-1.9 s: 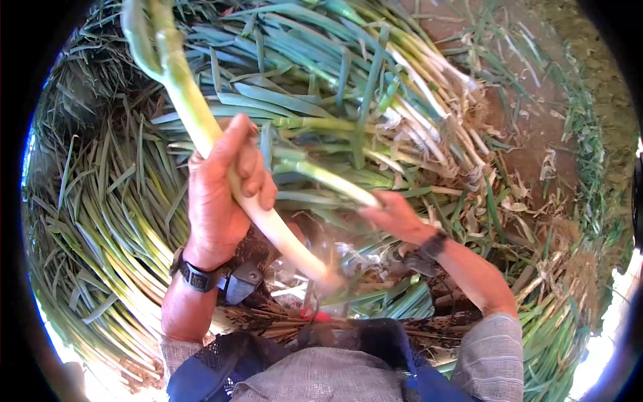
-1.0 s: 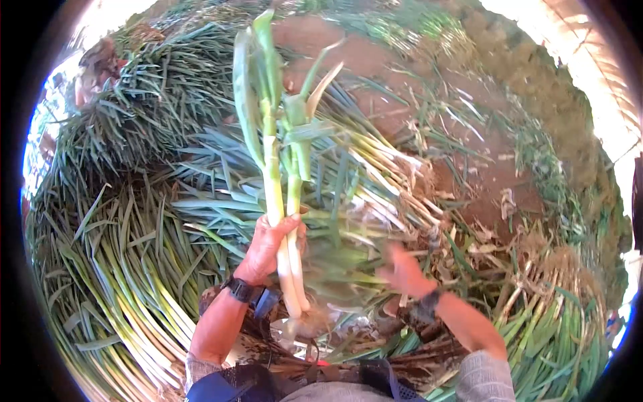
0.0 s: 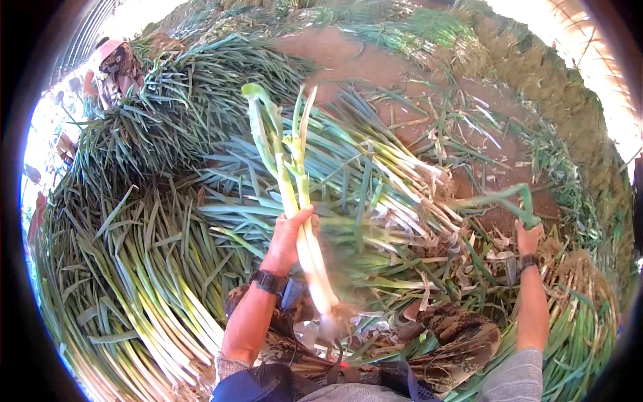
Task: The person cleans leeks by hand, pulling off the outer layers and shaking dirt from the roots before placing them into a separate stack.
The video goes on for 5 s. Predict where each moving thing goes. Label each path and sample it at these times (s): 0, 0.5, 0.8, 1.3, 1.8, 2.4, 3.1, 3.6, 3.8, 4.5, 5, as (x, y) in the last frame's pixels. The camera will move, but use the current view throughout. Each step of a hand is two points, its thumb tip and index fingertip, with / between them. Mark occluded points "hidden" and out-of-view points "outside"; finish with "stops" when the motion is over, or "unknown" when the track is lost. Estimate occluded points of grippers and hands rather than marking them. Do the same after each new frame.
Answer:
bunch of leeks: (295, 196) (333, 186) (351, 192) (309, 203) (313, 209) (317, 209) (313, 205) (337, 226) (329, 230) (312, 186) (323, 185)
single leek: (303, 191) (340, 183) (361, 184) (318, 205) (317, 205) (320, 207) hidden hidden hidden hidden hidden
single leek: hidden hidden hidden hidden hidden hidden (368, 170) (310, 185) (318, 214) (305, 181) (318, 182)
left hand: (309, 206)/(311, 210) (336, 212)/(348, 214) (351, 228)/(360, 231) (315, 222)/(330, 221) (314, 206)/(323, 212) (325, 217)/(329, 222) (331, 205)/(334, 214) (323, 210)/(347, 213) (331, 201)/(335, 207) (328, 192)/(322, 191) (338, 191)/(334, 194)
right hand: (521, 217)/(529, 218) (394, 217)/(391, 218) (376, 146)/(365, 149) (420, 199)/(414, 209) (395, 284)/(397, 280) (499, 238)/(502, 235) (382, 202)/(380, 201) (365, 256)/(359, 233) (351, 271)/(351, 271) (405, 221)/(405, 207) (386, 242)/(395, 224)

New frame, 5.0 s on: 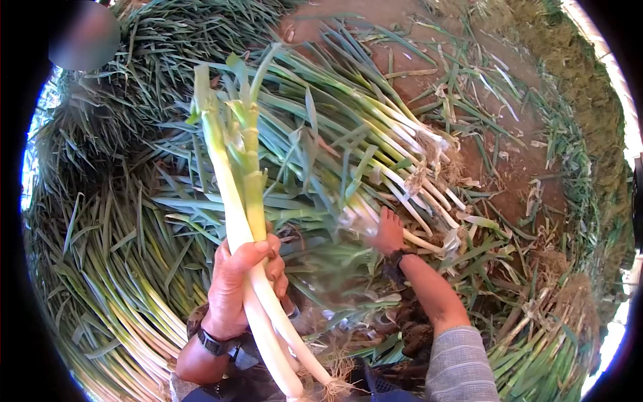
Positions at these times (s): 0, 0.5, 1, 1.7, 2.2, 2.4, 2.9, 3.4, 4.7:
bunch of leeks: (244, 221) (248, 250) (287, 261) (321, 283) (335, 283) (327, 289) (330, 293) hidden hidden
single leek: (235, 216) (241, 244) hidden hidden hidden hidden hidden hidden hidden
pair of leeks: (337, 196) (421, 209) outside hidden outside hidden hidden hidden hidden
left hand: (264, 242)/(270, 225) (270, 258)/(278, 243) (299, 249)/(304, 250) (329, 264)/(338, 264) (345, 267)/(365, 260) (330, 229)/(337, 234) (328, 268)/(335, 249) unknown
right hand: (369, 234)/(382, 211) (454, 175)/(458, 144) (430, 296)/(460, 259) unknown

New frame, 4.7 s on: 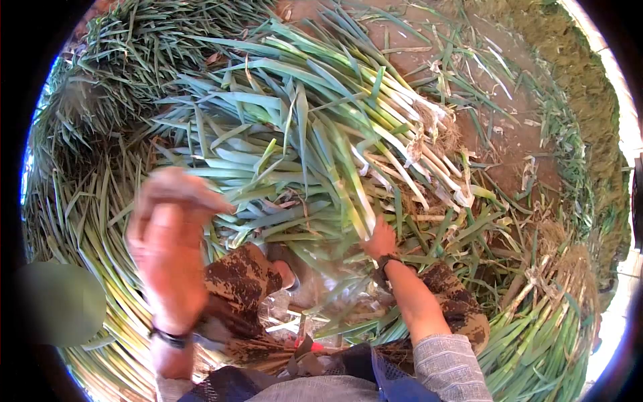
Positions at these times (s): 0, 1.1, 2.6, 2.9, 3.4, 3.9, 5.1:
bunch of leeks: (347, 191) (325, 225) (329, 257) (312, 274) (277, 190) (225, 201) (65, 327)
green outer leek leaf: hidden hidden (405, 206) (400, 207) (398, 222) (374, 254) hidden
left hand: (163, 213)/(180, 179) (344, 228)/(365, 237) (314, 323)/(335, 307) (304, 325)/(329, 308) (301, 225)/(300, 220) (253, 218)/(253, 208) (89, 343)/(79, 341)
right hand: (362, 238)/(378, 216) (353, 305)/(358, 281) (480, 189)/(572, 123) (382, 287)/(382, 214) (442, 309)/(450, 304) (445, 329)/(449, 322) (181, 370)/(154, 320)

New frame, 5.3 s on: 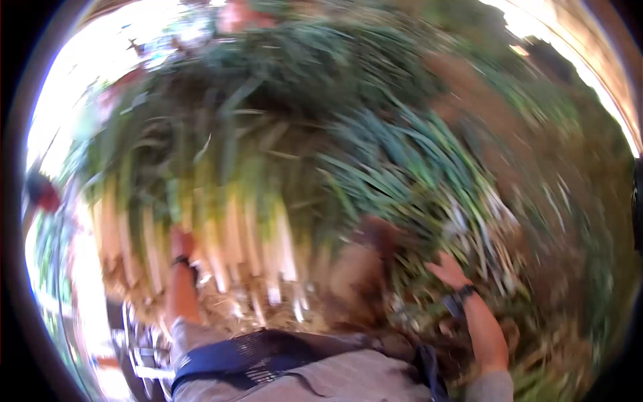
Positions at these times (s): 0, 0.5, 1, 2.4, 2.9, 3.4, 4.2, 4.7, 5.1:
bunch of leeks: hidden hidden (476, 207) (470, 209) (463, 209) (476, 183) (440, 230) (443, 231) (435, 218)
left hand: (190, 234)/(177, 226) (400, 229)/(404, 222) (485, 246)/(481, 249) (468, 261)/(465, 255) (468, 268)/(468, 260) (467, 211)/(462, 209) (437, 230)/(435, 234) (447, 222)/(449, 224) (440, 212)/(441, 215)
right hand: (425, 260)/(428, 250) (453, 297)/(457, 295) (482, 232)/(488, 224) (478, 234)/(484, 227) (460, 240)/(462, 237) (479, 225)/(481, 220) (432, 273)/(439, 265) (455, 265)/(450, 267) (503, 250)/(500, 253)

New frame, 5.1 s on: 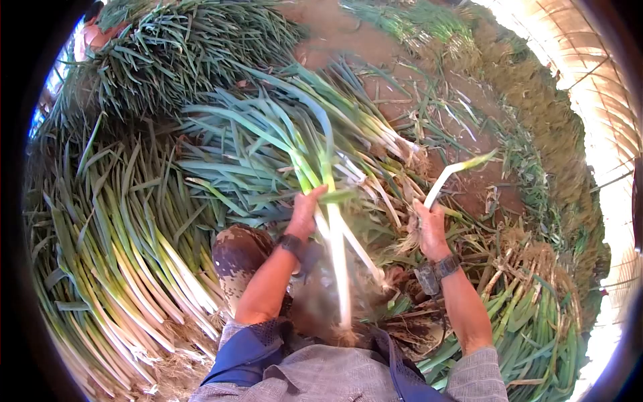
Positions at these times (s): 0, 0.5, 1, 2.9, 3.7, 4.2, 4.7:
bunch of leeks: (320, 191) (316, 185) (321, 193) (303, 191) (306, 175) (300, 181) (302, 183)
left hand: (324, 183)/(327, 184) (329, 192)/(329, 192) (332, 209)/(330, 210) (306, 171)/(308, 176) (321, 169)/(327, 175) (314, 180)/(322, 186) (308, 172)/(316, 174)
right hand: (415, 203)/(413, 206) (332, 254)/(336, 256) (362, 201)/(359, 208) (488, 244)/(494, 232) (374, 336)/(379, 328) (363, 328)/(368, 323) (349, 321)/(342, 320)

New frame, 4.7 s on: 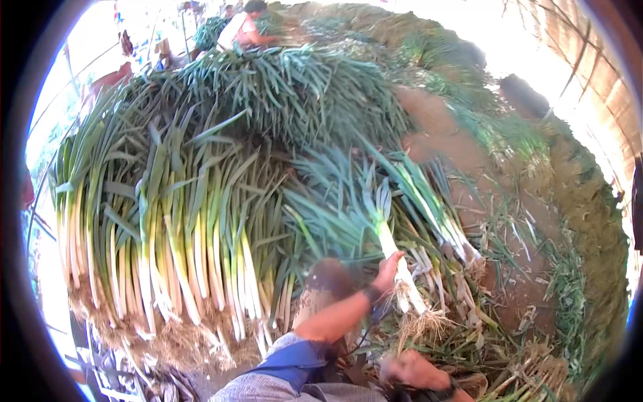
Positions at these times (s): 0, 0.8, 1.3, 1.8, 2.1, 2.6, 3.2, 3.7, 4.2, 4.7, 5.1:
bunch of leeks: (391, 249) (165, 158) (134, 237) hidden hidden hidden hidden hidden hidden hidden hidden
bunch of leeks: hidden hidden hidden hidden (454, 229) (451, 209) (438, 190) (445, 219) (454, 219) (427, 226) (427, 238)
left hand: (400, 243)/(403, 247) (160, 198)/(154, 183) (158, 256)/(150, 246) (429, 244)/(430, 240) (453, 283)/(450, 285) (447, 295)/(442, 295) (432, 305)/(431, 301) (441, 299)/(437, 297) (450, 246)/(449, 254) (423, 207)/(426, 211) (422, 214)/(427, 217)
right hand: (389, 361)/(382, 360) (354, 266)/(354, 244) (402, 319)/(401, 315) (437, 304)/(433, 302) (450, 286)/(453, 284) (441, 255)/(443, 253) (421, 253)/(419, 248) (442, 280)/(441, 278) (439, 299)/(451, 277) (444, 336)/(441, 344) (432, 314)/(437, 299)

